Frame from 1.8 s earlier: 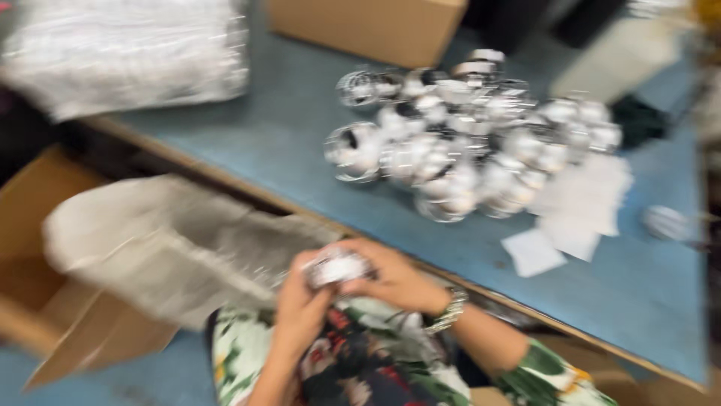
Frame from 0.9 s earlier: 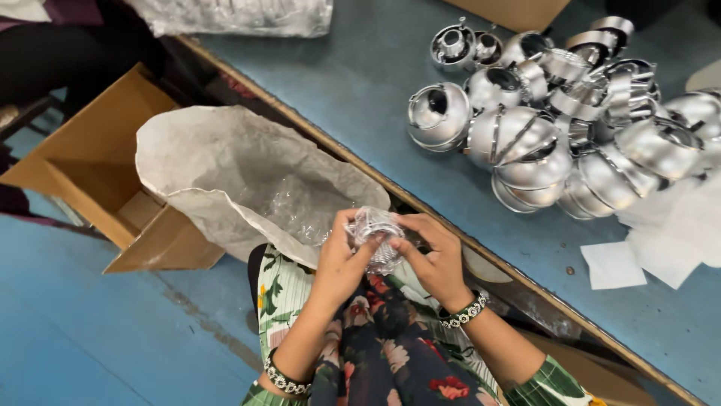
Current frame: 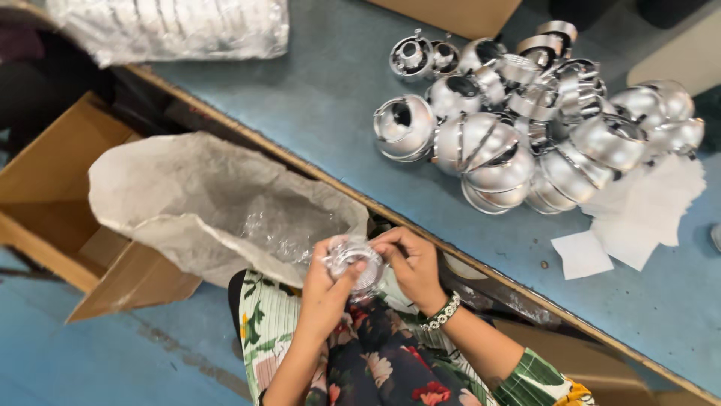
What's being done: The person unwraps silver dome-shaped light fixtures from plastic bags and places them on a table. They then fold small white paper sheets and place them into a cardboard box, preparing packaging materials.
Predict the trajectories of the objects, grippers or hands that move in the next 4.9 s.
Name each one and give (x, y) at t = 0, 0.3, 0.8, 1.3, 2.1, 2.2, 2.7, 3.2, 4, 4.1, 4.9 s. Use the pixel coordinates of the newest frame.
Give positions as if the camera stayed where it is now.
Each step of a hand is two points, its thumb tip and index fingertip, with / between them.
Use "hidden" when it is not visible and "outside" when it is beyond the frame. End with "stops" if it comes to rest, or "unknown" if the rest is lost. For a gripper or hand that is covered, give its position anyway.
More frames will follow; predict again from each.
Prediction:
small round chrome fixture: (354, 264) (338, 269) (361, 262) (341, 261) (363, 259) (374, 249) (378, 185) (343, 97) (309, 75) stops
small clear plastic bag: (350, 265) (325, 271) (348, 264) (343, 254) (325, 248) (288, 238) (265, 220) (278, 225) stops
left hand: (357, 261)/(344, 243) (349, 259)/(336, 243) (366, 264)/(355, 236) (340, 263)/(327, 231) (289, 245)/(289, 237) (265, 239)/(263, 231) (316, 254)/(292, 235) (343, 295)/(343, 284) (369, 289)/(366, 278) (370, 289)/(370, 278) (473, 235)/(461, 158)
right hand: (376, 245)/(373, 243) (370, 263)/(370, 257) (387, 237)/(382, 239) (384, 245)/(389, 218) (378, 274)/(382, 255) (393, 255)/(393, 243) (381, 210)/(386, 191) (321, 163)/(317, 130) (376, 278)/(373, 258) (411, 266)/(409, 250) (508, 202)/(629, 153)

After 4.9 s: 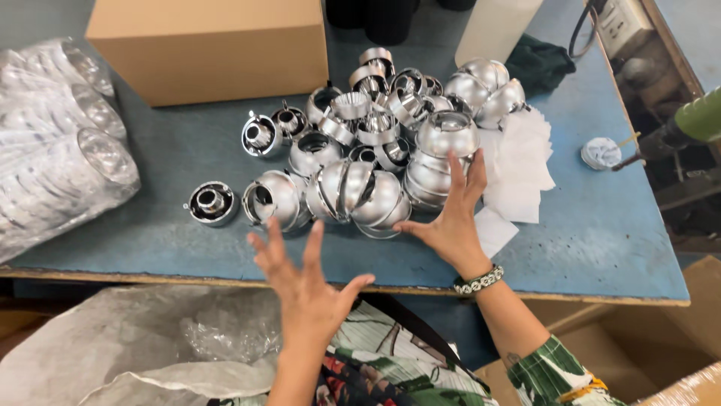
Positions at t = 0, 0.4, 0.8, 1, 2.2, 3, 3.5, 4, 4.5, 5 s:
stack of white paper sheets: (496, 169) (496, 169) (496, 169) (496, 169) (402, 228) (324, 312) (324, 314) (332, 314) (329, 302) (334, 287)
pile of silver dome fixtures: (370, 156) (353, 151) (321, 145) (329, 146) (322, 156) stops
left hand: (371, 279)/(315, 225) (355, 233)/(309, 178) (307, 222)/(255, 163) (309, 229)/(254, 173) (379, 336)/(317, 269) (297, 300)/(307, 262) (326, 321)/(315, 276) (327, 321)/(327, 285) (322, 329)/(332, 315) (219, 359)/(255, 319)
right hand: (394, 229)/(457, 150) (370, 226)/(420, 150) (344, 214)/(380, 143) (346, 208)/(386, 146) (421, 207)/(424, 210) (338, 345)/(316, 287) (344, 316)/(325, 282) (338, 307)/(334, 278) (350, 291)/(344, 282) (353, 278)/(349, 261)

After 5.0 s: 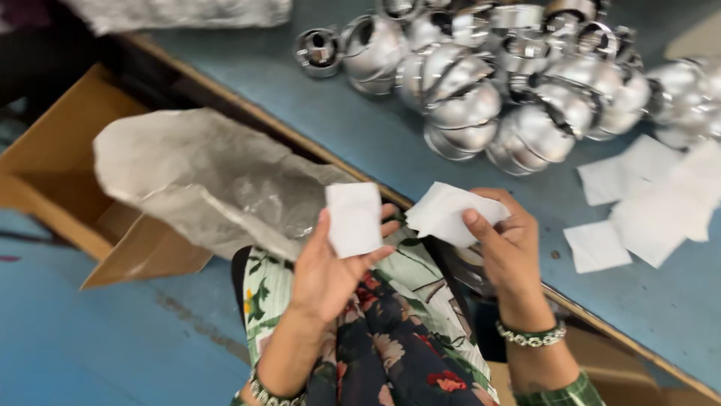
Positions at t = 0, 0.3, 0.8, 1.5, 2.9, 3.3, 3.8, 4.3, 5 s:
stack of white paper sheets: (448, 214) (406, 212) (374, 234) (387, 244) (368, 273) (370, 277) (379, 286) stops
left hand: (322, 217)/(361, 203) (345, 217)/(381, 205) (359, 241)/(372, 203) (373, 241)/(374, 232) (349, 247)/(345, 240) (356, 256)/(347, 251) (362, 272)/(356, 269) (358, 274)/(352, 269) (376, 279)/(361, 260)
right hand: (472, 216)/(470, 200) (443, 207)/(434, 191) (382, 262)/(388, 221) (397, 249)/(389, 223) (365, 274)/(357, 255) (374, 281)/(362, 264) (387, 291)/(374, 279) (392, 285)/(378, 270) (385, 286)/(382, 276)

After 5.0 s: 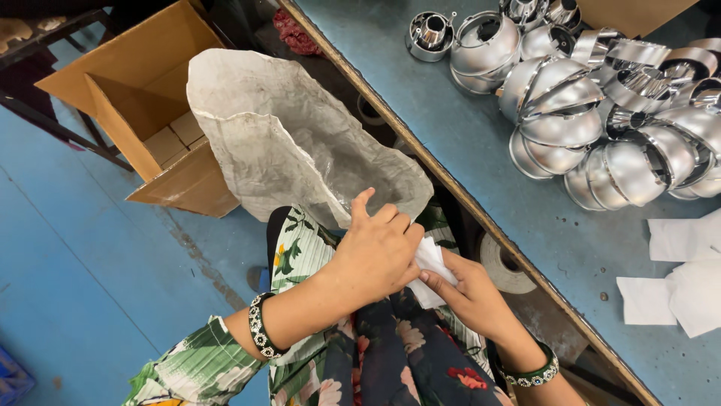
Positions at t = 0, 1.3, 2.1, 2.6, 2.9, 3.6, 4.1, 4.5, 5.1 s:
stack of white paper sheets: (429, 270) (444, 269) (437, 261) (427, 242) (431, 254) (463, 246) (587, 231) (580, 224) (568, 238)
left hand: (418, 264)/(408, 241) (421, 258)/(412, 255) (416, 245)/(408, 242) (406, 214)/(400, 212) (346, 172)/(345, 171) (429, 206)/(428, 178) (550, 214)/(566, 211) (550, 209)/(571, 215) (556, 214)/(567, 231)
right hand: (422, 274)/(419, 265) (445, 276)/(434, 266) (428, 270)/(427, 255) (422, 250)/(423, 235) (433, 259)/(427, 244) (467, 251)/(472, 227) (613, 254)/(650, 226) (605, 255)/(621, 252) (603, 235)/(618, 220)

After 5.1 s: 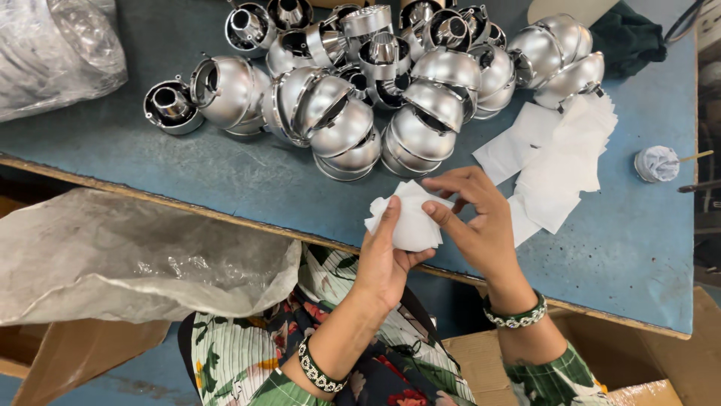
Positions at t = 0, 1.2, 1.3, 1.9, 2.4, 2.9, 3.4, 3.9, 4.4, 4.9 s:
stack of white paper sheets: (408, 218) (445, 181) (444, 179) (416, 192) (425, 197) (418, 203) (448, 193) (459, 182) (459, 185) (463, 187)
left hand: (388, 201)/(413, 202) (389, 172)/(431, 163) (386, 174)/(429, 164) (376, 184)/(411, 167) (386, 187)/(413, 172) (417, 196)/(414, 179) (394, 169)/(429, 154) (407, 169)/(432, 150) stops
right hand: (425, 205)/(430, 184) (505, 145)/(508, 142) (510, 144)/(514, 142) (438, 192)/(444, 182) (439, 193)/(444, 172) (430, 181)/(431, 177) (452, 167)/(453, 161) (470, 156)/(472, 148) stops

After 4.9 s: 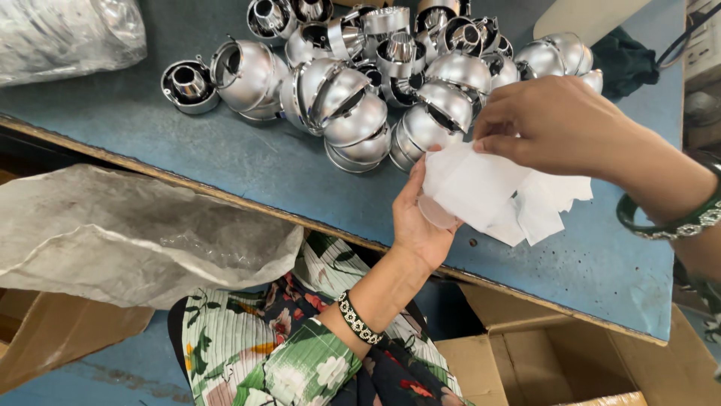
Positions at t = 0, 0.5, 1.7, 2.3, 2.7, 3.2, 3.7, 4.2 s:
stack of white paper sheets: (470, 186) (456, 186) (450, 189) (451, 183) (449, 183) (447, 188) (447, 195) (440, 195)
left hand: (419, 162)/(436, 147) (410, 159)/(429, 140) (410, 157)/(431, 142) (426, 163)/(444, 150) (409, 158)/(434, 138) (409, 163)/(430, 140) (432, 178)/(444, 163) (425, 172)/(447, 163)
right hand: (475, 155)/(482, 147) (478, 134)/(485, 132) (472, 132)/(469, 126) (470, 120)/(466, 115) (483, 128)/(478, 129) (487, 139)/(481, 142) (462, 139)/(457, 139) (460, 140)/(458, 140)

